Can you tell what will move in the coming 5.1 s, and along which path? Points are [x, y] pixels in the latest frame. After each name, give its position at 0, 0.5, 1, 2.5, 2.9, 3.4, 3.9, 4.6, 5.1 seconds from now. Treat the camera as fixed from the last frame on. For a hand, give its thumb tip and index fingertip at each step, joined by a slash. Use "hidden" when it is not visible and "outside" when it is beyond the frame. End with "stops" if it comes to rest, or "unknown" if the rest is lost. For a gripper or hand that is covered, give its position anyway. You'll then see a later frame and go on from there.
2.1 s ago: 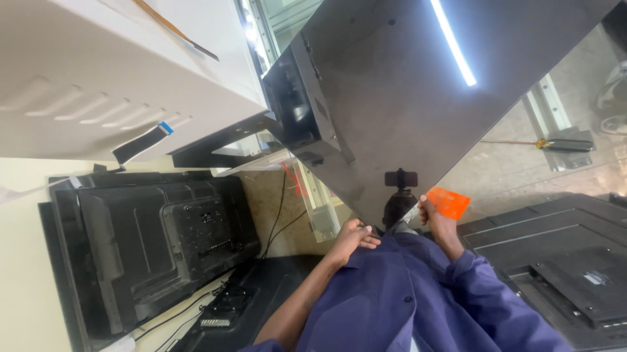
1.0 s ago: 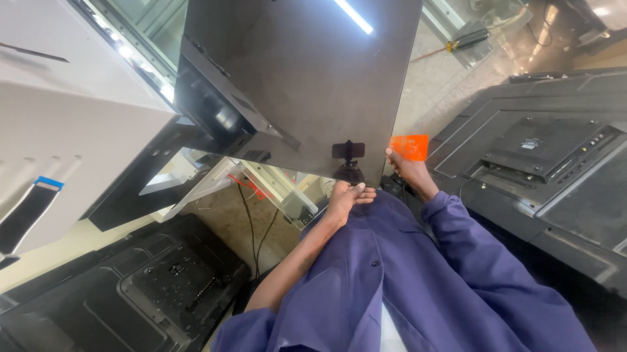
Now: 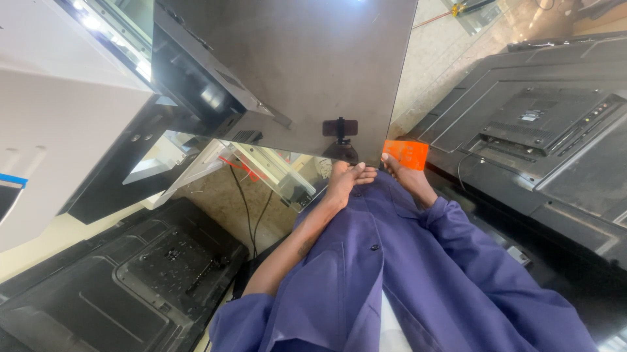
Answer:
large glossy black display panel: [289, 44] [289, 49] [289, 50] [290, 43] [292, 38] [290, 40] [290, 40] [293, 36] [316, 10]
orange plastic scraper card: [406, 154] [405, 164] [404, 162] [406, 169] [410, 164] [407, 165] [405, 166] [404, 165] [432, 156]
left hand: [362, 164]/[362, 161] [363, 163]/[362, 160] [363, 163]/[363, 162] [362, 161]/[364, 162] [337, 158]/[340, 159] [332, 155]/[335, 161] [332, 156]/[335, 162] [343, 154]/[347, 159] [323, 154]/[325, 151]
right hand: [382, 156]/[385, 170] [382, 164]/[384, 176] [382, 163]/[384, 175] [385, 168]/[385, 181] [384, 164]/[382, 172] [377, 165]/[375, 173] [375, 165]/[372, 172] [375, 162]/[370, 168] [400, 153]/[398, 158]

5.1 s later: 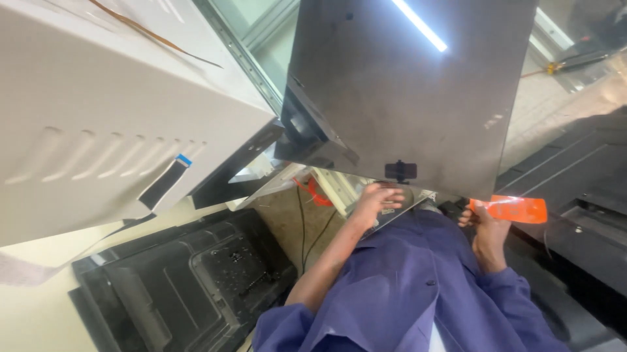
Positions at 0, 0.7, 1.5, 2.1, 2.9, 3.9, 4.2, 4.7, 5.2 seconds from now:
large glossy black display panel: [407, 64] [412, 36] [409, 25] [411, 22] [414, 24] [416, 26] stops
orange plastic scraper card: [510, 209] [517, 204] [517, 202] [519, 200] [555, 202] [568, 198] stops
left hand: [392, 189]/[394, 186] [275, 164]/[278, 161] [276, 162]/[278, 155] [276, 162]/[279, 155] [296, 193]/[298, 186] [303, 201]/[306, 193] stops
right hand: [473, 201]/[470, 206] [483, 198]/[478, 202] [485, 195]/[478, 199] [486, 194]/[479, 199] [517, 200]/[513, 207] [529, 194]/[516, 201] stops

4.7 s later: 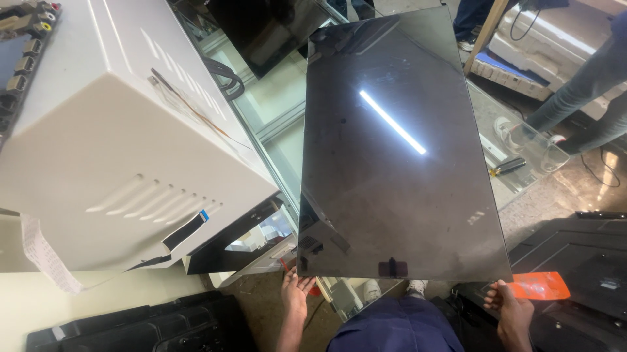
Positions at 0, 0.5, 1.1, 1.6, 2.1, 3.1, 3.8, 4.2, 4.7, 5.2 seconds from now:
large glossy black display panel: [394, 142] [395, 141] [399, 154] [400, 156] [399, 158] [395, 164] [395, 163] [416, 202] [403, 194] [397, 190]
orange plastic scraper card: [536, 286] [536, 286] [536, 287] [535, 288] [527, 291] [563, 278] [563, 273] [558, 278] [568, 275] [539, 283]
left hand: [294, 276]/[298, 270] [294, 276]/[298, 269] [292, 276]/[296, 268] [292, 277]/[296, 268] [296, 279]/[299, 272] [311, 285]/[319, 294] [326, 270]/[335, 275] [316, 275]/[326, 267] [322, 274]/[331, 266] [324, 267]/[335, 258]
right hand: [501, 282]/[492, 287] [501, 281]/[493, 287] [499, 282]/[495, 290] [498, 281]/[492, 288] [488, 281]/[482, 287] [525, 276]/[521, 283] [527, 273]/[526, 279] [529, 276]/[531, 283] [529, 279]/[530, 281] [501, 277]/[498, 287]

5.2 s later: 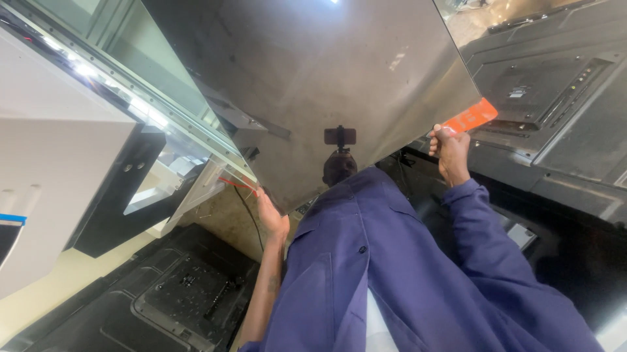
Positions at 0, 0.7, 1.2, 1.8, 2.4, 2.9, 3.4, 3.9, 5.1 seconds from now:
large glossy black display panel: [309, 59] [312, 50] [314, 48] [298, 66] [291, 66] [281, 50] outside [276, 18] outside
orange plastic scraper card: [468, 118] [457, 127] [462, 125] [459, 127] [448, 135] [450, 137] [452, 134] [454, 134] [442, 136]
left hand: [254, 184]/[264, 168] [256, 182]/[265, 167] [261, 175]/[268, 168] [259, 182]/[266, 173] [256, 180]/[266, 174] [260, 178]/[267, 175] [261, 171]/[249, 165] [261, 165]/[253, 167] [438, 99]/[439, 99]
right hand: [433, 124]/[431, 135] [422, 134]/[418, 144] [430, 131]/[423, 140] [428, 130]/[423, 141] [416, 133]/[412, 145] [440, 133]/[435, 142] [447, 128]/[442, 133] [421, 137]/[412, 146] [450, 125]/[449, 129]

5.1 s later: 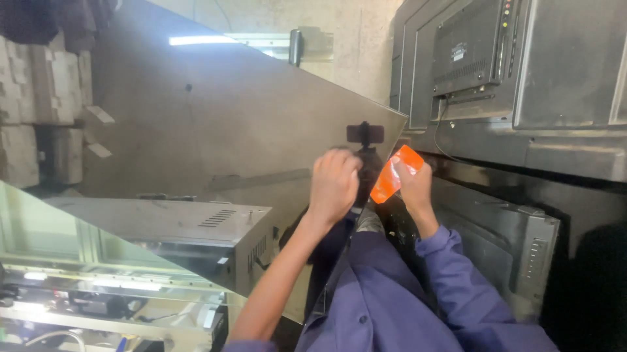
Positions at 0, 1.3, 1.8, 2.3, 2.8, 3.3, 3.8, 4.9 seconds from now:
large glossy black display panel: [171, 147] [213, 112] [217, 115] [223, 113] [221, 111] [216, 112] [218, 107] [192, 116]
orange plastic scraper card: [395, 174] [395, 176] [395, 174] [394, 171] [393, 171] [395, 170] [484, 139] [410, 138]
left hand: [353, 170]/[356, 166] [400, 121]/[402, 118] [410, 130]/[405, 116] [409, 125]/[405, 115] [409, 121]/[405, 112] [408, 122]/[406, 111] [410, 141]/[408, 138] [385, 145]/[391, 136]
right hand: [395, 161]/[397, 163] [398, 162]/[398, 176] [397, 157]/[397, 172] [394, 156]/[397, 170] [394, 153]/[395, 166] [396, 152]/[399, 168] [495, 118]/[494, 127] [419, 140]/[420, 140]

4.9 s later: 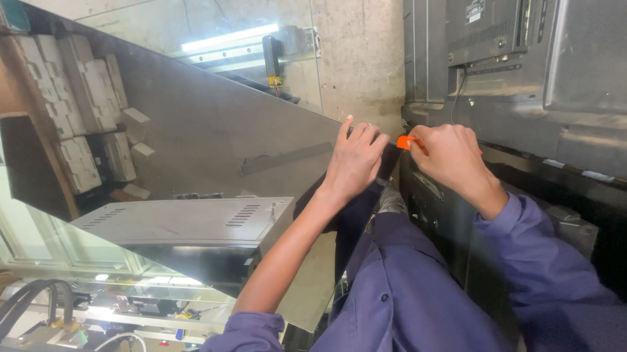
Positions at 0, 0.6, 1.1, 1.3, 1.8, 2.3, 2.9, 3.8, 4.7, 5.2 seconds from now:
large glossy black display panel: [168, 161] [160, 160] [160, 160] [159, 161] [162, 160] [169, 158] [173, 160] [174, 163] [170, 169] [164, 178]
orange plastic scraper card: [406, 143] [424, 149] [424, 151] [424, 150] [408, 141] [405, 137] [423, 149] [428, 157] [421, 172] [418, 172]
left hand: [379, 152]/[384, 143] [380, 160]/[384, 143] [383, 162]/[385, 144] [383, 162]/[385, 144] [383, 160]/[385, 143] [397, 182]/[389, 142] [394, 175]/[382, 143] [394, 175]/[383, 138] [392, 182]/[387, 136] [320, 222]/[303, 204]
right hand: [415, 145]/[418, 144] [410, 148]/[418, 153] [413, 148]/[421, 152] [413, 146]/[421, 152] [414, 141]/[422, 143] [407, 138]/[420, 143] [410, 150]/[400, 140] [423, 167]/[421, 168] [405, 173]/[410, 185] [402, 174]/[404, 184]

